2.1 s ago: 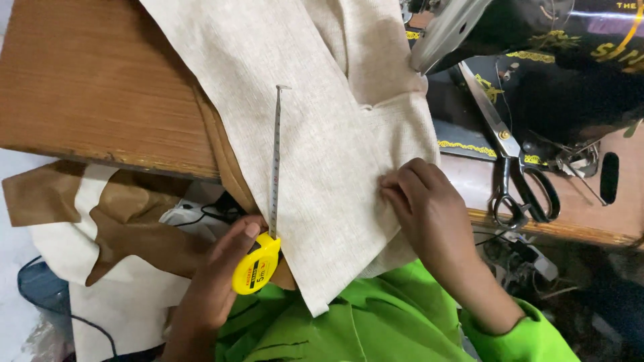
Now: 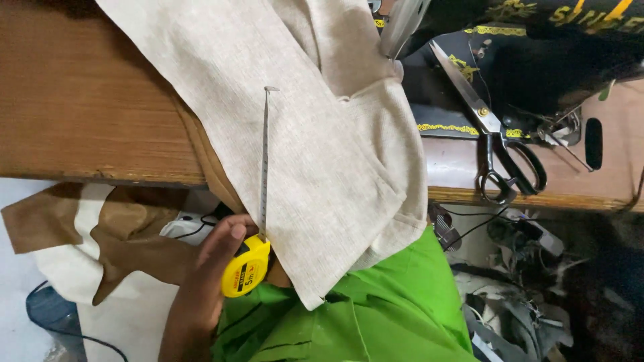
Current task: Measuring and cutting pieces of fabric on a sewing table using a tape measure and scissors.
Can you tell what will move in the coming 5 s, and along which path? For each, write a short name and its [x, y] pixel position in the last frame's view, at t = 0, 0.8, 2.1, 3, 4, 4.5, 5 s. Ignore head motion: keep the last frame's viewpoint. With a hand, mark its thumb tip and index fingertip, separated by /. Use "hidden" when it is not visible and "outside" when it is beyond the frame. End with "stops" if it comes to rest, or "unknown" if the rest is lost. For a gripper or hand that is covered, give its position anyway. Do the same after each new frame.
yellow tape measure: [247, 267] [251, 264] [248, 266] [243, 247] [219, 237] [207, 245] [216, 241]
left hand: [241, 228]/[261, 224] [246, 226]/[261, 224] [247, 229]/[259, 228] [257, 228]/[251, 230] [245, 219]/[243, 221] [239, 223]/[254, 219] [247, 219]/[252, 215]

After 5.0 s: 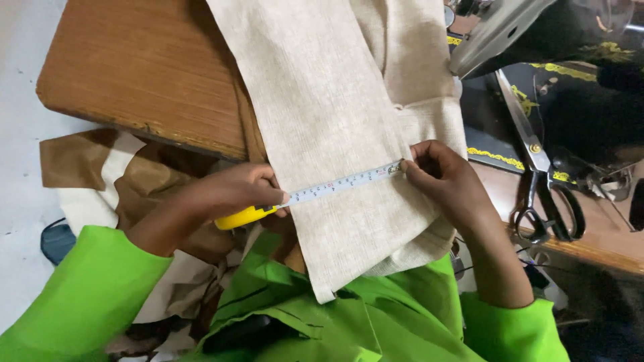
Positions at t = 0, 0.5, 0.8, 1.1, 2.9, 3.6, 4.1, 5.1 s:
yellow tape measure: [247, 215] [255, 221] [246, 222] [248, 232] [247, 227] [248, 233] [246, 232] [250, 224]
black-handled scissors: [538, 161] [538, 161] [538, 161] [538, 161] [535, 208] [412, 358] [400, 340] [362, 347]
beige fabric: [342, 131] [339, 126] [343, 132] [343, 135] [356, 163] [358, 172] [359, 171] [362, 169]
left hand: [281, 200]/[284, 198] [294, 199]/[282, 202] [285, 200]/[291, 195] [287, 207]/[292, 200] [285, 203]/[281, 201] [285, 210]/[279, 209] [285, 209]/[277, 208] [290, 203]/[280, 195]
right hand: [407, 169]/[407, 163] [406, 172]/[407, 162] [404, 172]/[406, 163] [404, 169]/[406, 163] [575, 289]/[575, 267] outside outside/[428, 359] outside

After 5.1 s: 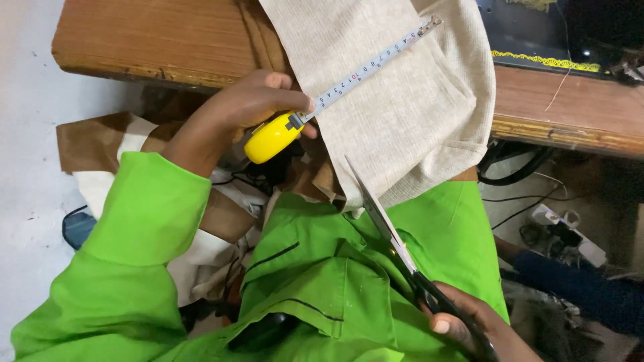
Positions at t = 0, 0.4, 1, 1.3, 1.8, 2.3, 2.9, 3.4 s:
black-handled scissors: [404, 256] [405, 261] [383, 234] [384, 232] [376, 216] [368, 212] [363, 207] [362, 206]
left hand: [314, 108]/[302, 105] [313, 106]/[300, 102] [310, 107]/[295, 105] [310, 108]/[297, 104] [308, 107]/[300, 107] [307, 107]/[297, 108] [297, 105]/[287, 105] [300, 106]/[286, 111]
right hand: [432, 317]/[432, 322] [426, 324]/[435, 329] [413, 289]/[403, 297] [408, 294]/[414, 301] [404, 275]/[384, 277] [384, 264]/[380, 270] [380, 258]/[389, 268] [371, 262]/[385, 270]

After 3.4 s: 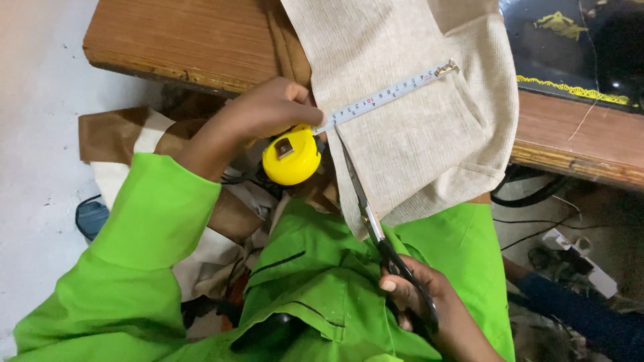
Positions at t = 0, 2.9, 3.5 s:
yellow tape measure: [292, 157] [243, 37] [245, 38]
black-handled scissors: [373, 225] [398, 235] [396, 241]
beige fabric: [404, 96] [390, 56] [389, 55]
left hand: [320, 121]/[305, 124] [281, 9]/[273, 3] [277, 6]/[273, 5]
right hand: [378, 281]/[391, 289] [427, 288]/[419, 287] [420, 291]/[414, 290]

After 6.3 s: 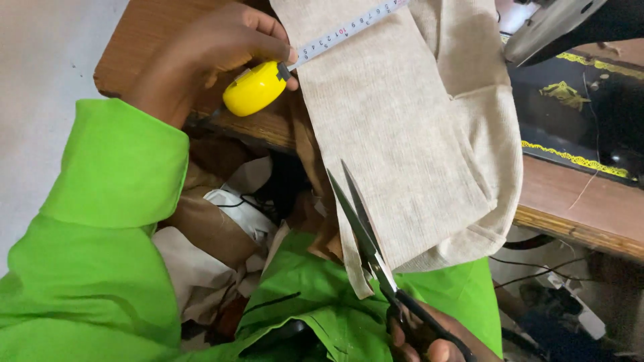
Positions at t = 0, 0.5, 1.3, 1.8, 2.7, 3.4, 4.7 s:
yellow tape measure: [256, 88] [254, 78] [254, 80] [253, 83] [250, 79] [249, 76] [254, 67]
black-handled scissors: [382, 274] [402, 289] [367, 262] [369, 265] [376, 264] [372, 264] [359, 232]
left hand: [297, 59]/[288, 59] [296, 48]/[287, 42] [295, 50]/[290, 44] [290, 52]/[285, 50] [291, 51]/[286, 50] [289, 48]/[284, 44] [295, 37]/[290, 35]
right hand: [442, 342]/[395, 341] [441, 354]/[412, 343] [377, 313]/[376, 318] [373, 319]/[384, 325] [394, 329]/[386, 325] [383, 326]/[378, 319] [360, 293]/[360, 291]

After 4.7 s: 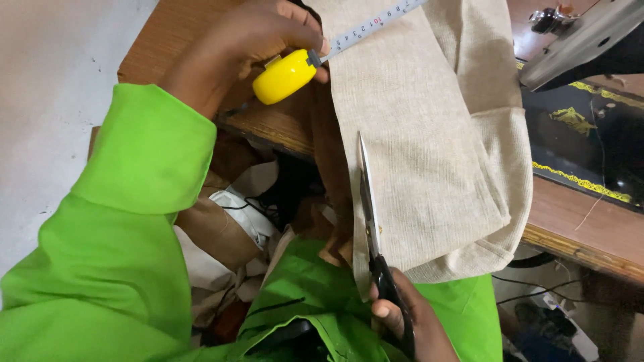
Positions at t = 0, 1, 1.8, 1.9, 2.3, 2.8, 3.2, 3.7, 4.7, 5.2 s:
yellow tape measure: [285, 76] [283, 85] [280, 94] [291, 101] [297, 108] [297, 108] [298, 106] [295, 104] [294, 104] [288, 102]
black-handled scissors: [373, 241] [368, 235] [366, 204] [365, 203] [365, 205] [367, 205] [361, 196] [361, 204] [359, 182] [354, 185]
beige fabric: [425, 136] [422, 136] [418, 133] [419, 132] [413, 129] stops
left hand: [327, 51]/[322, 49] [323, 59]/[315, 57] [318, 64]/[313, 62] [318, 67]/[311, 65] [312, 70]/[309, 71] stops
right hand: [374, 302]/[371, 300] [376, 291]/[372, 302] [379, 250]/[364, 264] [379, 251]/[365, 264] [377, 253]/[366, 269] [376, 253]/[371, 277] [373, 241]/[360, 259] [373, 250]/[376, 267] [363, 224]/[376, 242] [360, 227]/[372, 248]

